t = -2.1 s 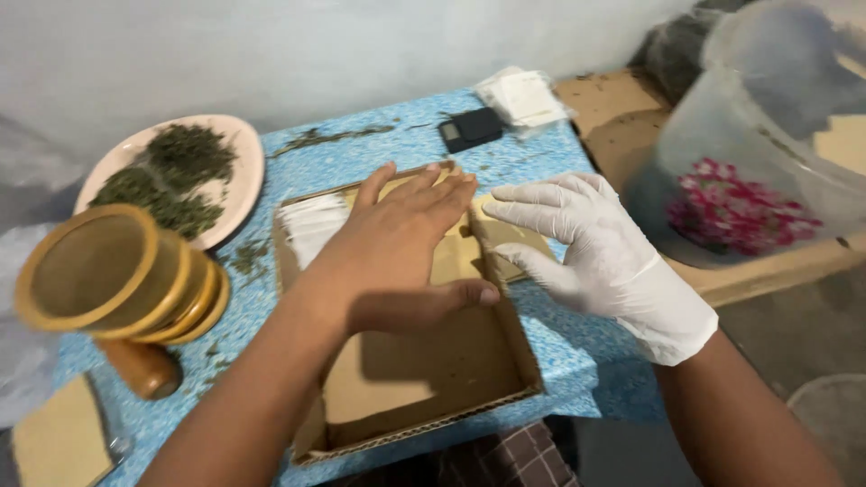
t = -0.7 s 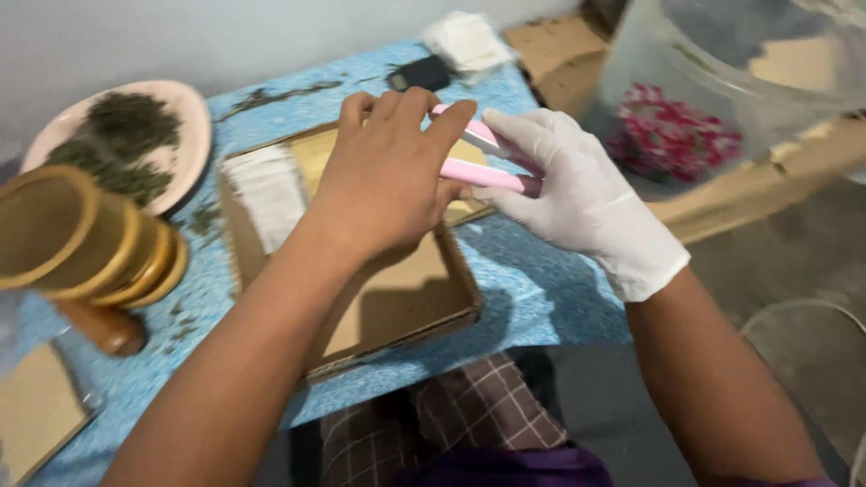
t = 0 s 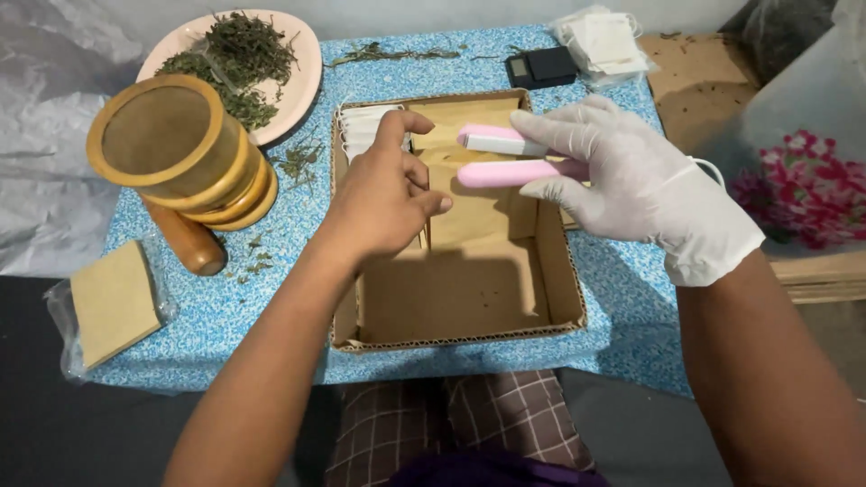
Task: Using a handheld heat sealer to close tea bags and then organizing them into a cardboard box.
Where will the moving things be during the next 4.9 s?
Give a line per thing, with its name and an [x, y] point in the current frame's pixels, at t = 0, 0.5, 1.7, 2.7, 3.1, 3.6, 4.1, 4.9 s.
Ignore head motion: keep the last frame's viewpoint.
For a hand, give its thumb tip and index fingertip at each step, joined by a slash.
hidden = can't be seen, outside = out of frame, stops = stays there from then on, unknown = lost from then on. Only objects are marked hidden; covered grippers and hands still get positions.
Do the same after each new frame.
pink handheld heat sealer: [539, 164] [511, 177] [497, 174] [487, 164] stops
brown paper pouch: [467, 216] [462, 220] [457, 211] [443, 206] [450, 212] stops
left hand: [446, 201]/[427, 136] [438, 209]/[423, 145] [434, 206]/[410, 152] [430, 170]/[427, 157] [442, 177]/[437, 161] [444, 191]/[418, 128] [440, 190]/[420, 130] [436, 188]/[418, 135]
right hand: [535, 193]/[511, 120] [503, 208]/[487, 138] [484, 190]/[479, 153] [476, 186]/[487, 146] [474, 179]/[501, 164] [472, 173]/[507, 183] [477, 167]/[513, 187] [473, 174]/[499, 169]

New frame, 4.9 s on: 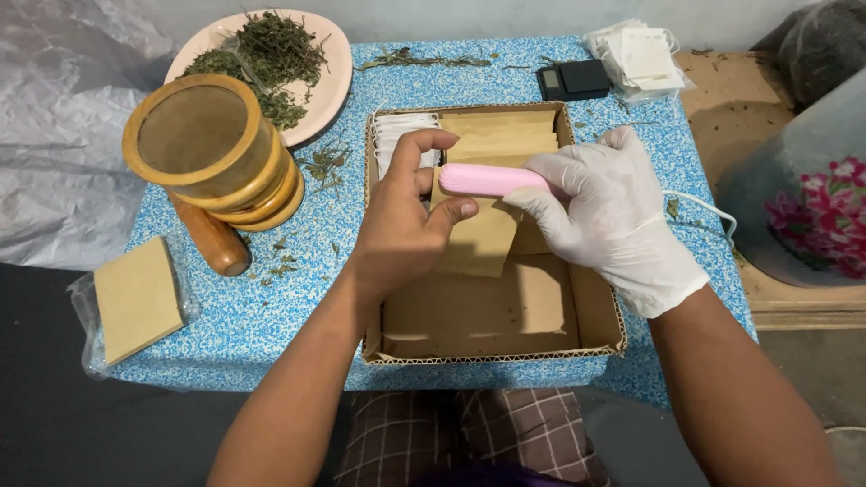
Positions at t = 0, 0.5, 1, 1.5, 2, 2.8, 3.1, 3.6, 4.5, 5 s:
pink handheld heat sealer: [518, 181] [517, 189] [516, 185] [521, 184] [512, 186] [503, 192] [506, 193] [489, 195] stops
left hand: [470, 202]/[454, 147] [472, 204]/[446, 138] [471, 204]/[445, 152] [489, 206]/[475, 168] [478, 195]/[478, 176] [487, 221]/[483, 193] [491, 223]/[488, 198] [493, 225]/[484, 202] [497, 225]/[480, 186] [499, 231]/[461, 145]
right hand: [509, 189]/[534, 184] [505, 209]/[523, 170] [502, 203]/[526, 178] [509, 199]/[538, 196] [499, 197]/[513, 178] [498, 199]/[510, 186] [494, 198]/[542, 217] [494, 194]/[544, 228] [499, 198]/[559, 230] [503, 198]/[560, 230]

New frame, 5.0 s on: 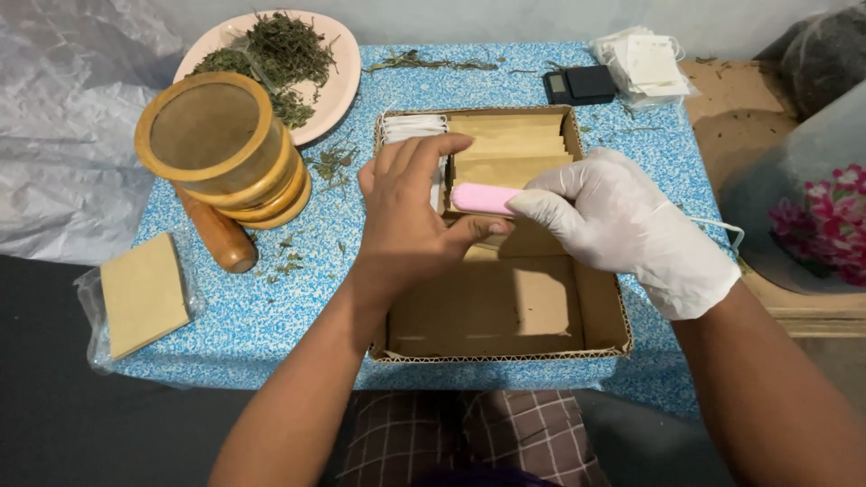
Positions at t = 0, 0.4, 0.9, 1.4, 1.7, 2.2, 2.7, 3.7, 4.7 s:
pink handheld heat sealer: [497, 200] [498, 198] [501, 201] [507, 209] [509, 213] [505, 213] [501, 213] [632, 119] [850, 242]
brown paper pouch: [490, 241] [491, 239] [490, 243] [491, 246] [493, 248] [493, 247] [492, 247] [489, 201] [489, 201]
left hand: [508, 231]/[471, 145] [510, 226]/[443, 118] [505, 231]/[459, 124] [508, 230]/[512, 183] [512, 236]/[511, 203] [511, 233]/[511, 208] [512, 233]/[509, 210] [527, 221]/[483, 111] [680, 240]/[684, 219]
right hand: [512, 198]/[567, 231] [514, 196]/[574, 228] [513, 200]/[575, 232] [503, 204]/[577, 231] [502, 207]/[582, 229] [503, 208]/[578, 231] [502, 206]/[579, 231] [566, 175]/[571, 132] [689, 275]/[736, 232]

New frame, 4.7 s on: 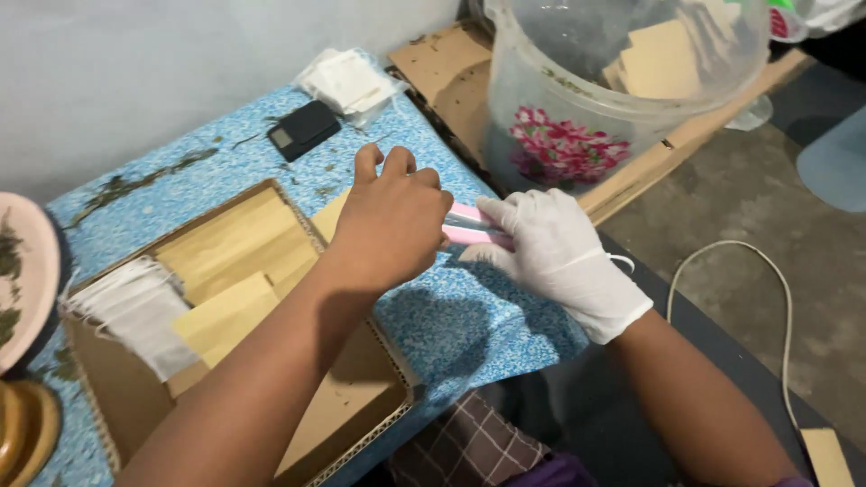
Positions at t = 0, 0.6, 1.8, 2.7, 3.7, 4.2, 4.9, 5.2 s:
pink handheld heat sealer: [484, 227] [476, 237] [502, 245] stops
brown paper pouch: [227, 321] [227, 321] [258, 342] [285, 327] [295, 320] [294, 319] [298, 317] [292, 324]
left hand: [439, 238]/[433, 217] [437, 241]/[435, 220] [247, 372]/[163, 307] [230, 338]/[231, 319] [255, 341]/[251, 327] [250, 336]/[251, 318] [254, 344]/[255, 337] [234, 357]/[239, 338]
right hand: [463, 263]/[477, 204] [454, 268]/[481, 220] [246, 338]/[206, 280] [313, 300]/[318, 277] [323, 295]/[327, 283] [327, 296]/[328, 284] [330, 292]/[331, 280] [327, 288]/[330, 278]

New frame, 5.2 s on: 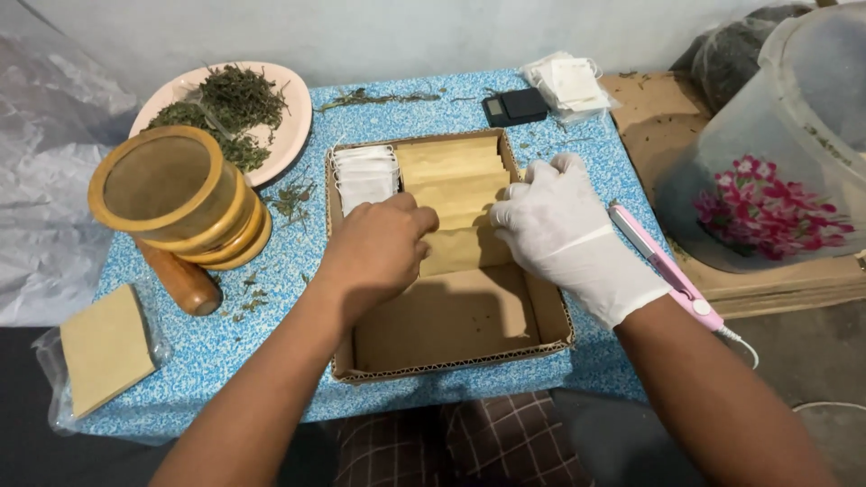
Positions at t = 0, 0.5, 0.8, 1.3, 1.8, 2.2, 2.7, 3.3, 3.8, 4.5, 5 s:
brown paper pouch: [460, 246] [457, 244] [454, 243] [453, 244] [455, 251] [449, 250] [443, 251] [443, 251] [443, 251] hidden hidden
white tea bag: [365, 187] [365, 187] [365, 187] [365, 187] [365, 187] [374, 197] [380, 204] [379, 198] [398, 209] [472, 248] [462, 255]
left hand: [421, 245]/[426, 234] [453, 280]/[411, 181] [455, 278]/[405, 181] [441, 159]/[402, 185] [463, 201]/[414, 172] [403, 224]/[400, 178] [359, 184]/[353, 181] [352, 174]/[355, 184] [358, 172]/[367, 187] [451, 236]/[450, 226] [452, 243]/[447, 227]
right hand: [497, 232]/[505, 225] [495, 239]/[499, 215] [495, 241]/[498, 214] [485, 248]/[492, 210] [473, 242]/[473, 195] [465, 242]/[466, 194] [415, 222]/[416, 182] [393, 225]/[391, 170] [420, 195]/[407, 123] [492, 230]/[481, 192] [496, 231]/[489, 197]

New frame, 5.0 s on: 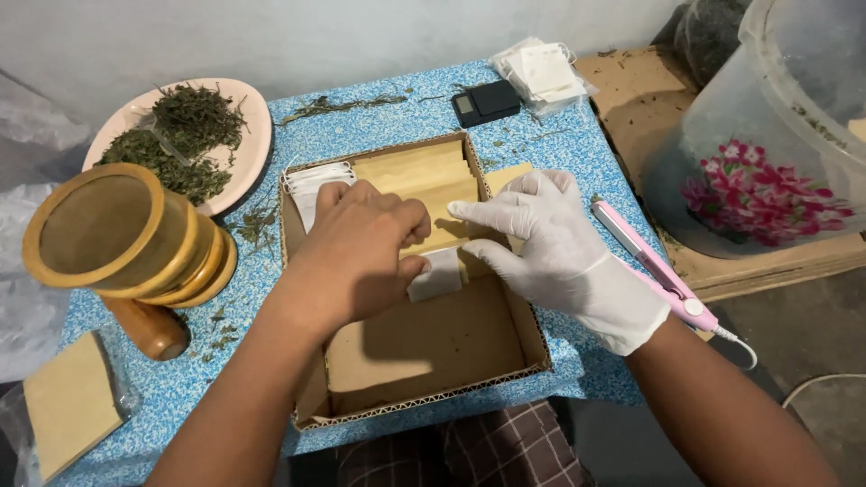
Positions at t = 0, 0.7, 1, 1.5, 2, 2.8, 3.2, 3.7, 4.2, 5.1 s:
brown paper pouch: [509, 181] [509, 181] [560, 219] [544, 212] [580, 137] [350, 259] [334, 263] [286, 251] [354, 261] [329, 266]
left hand: [419, 266]/[413, 249] [544, 245]/[545, 172] [547, 253]/[557, 157] [538, 164]/[544, 148] [554, 80]/[555, 80] [352, 273]/[284, 194] [388, 301]/[331, 189] [308, 205]/[239, 150] [393, 308]/[365, 202] [395, 297]/[361, 223]
right hand: [466, 248]/[454, 214] [569, 238]/[580, 195] [572, 239]/[579, 203] [567, 237]/[573, 201] [565, 226]/[583, 193] [411, 235]/[403, 165] [358, 258]/[360, 178] [371, 297]/[346, 258] [401, 256]/[387, 180] [377, 235]/[368, 176]

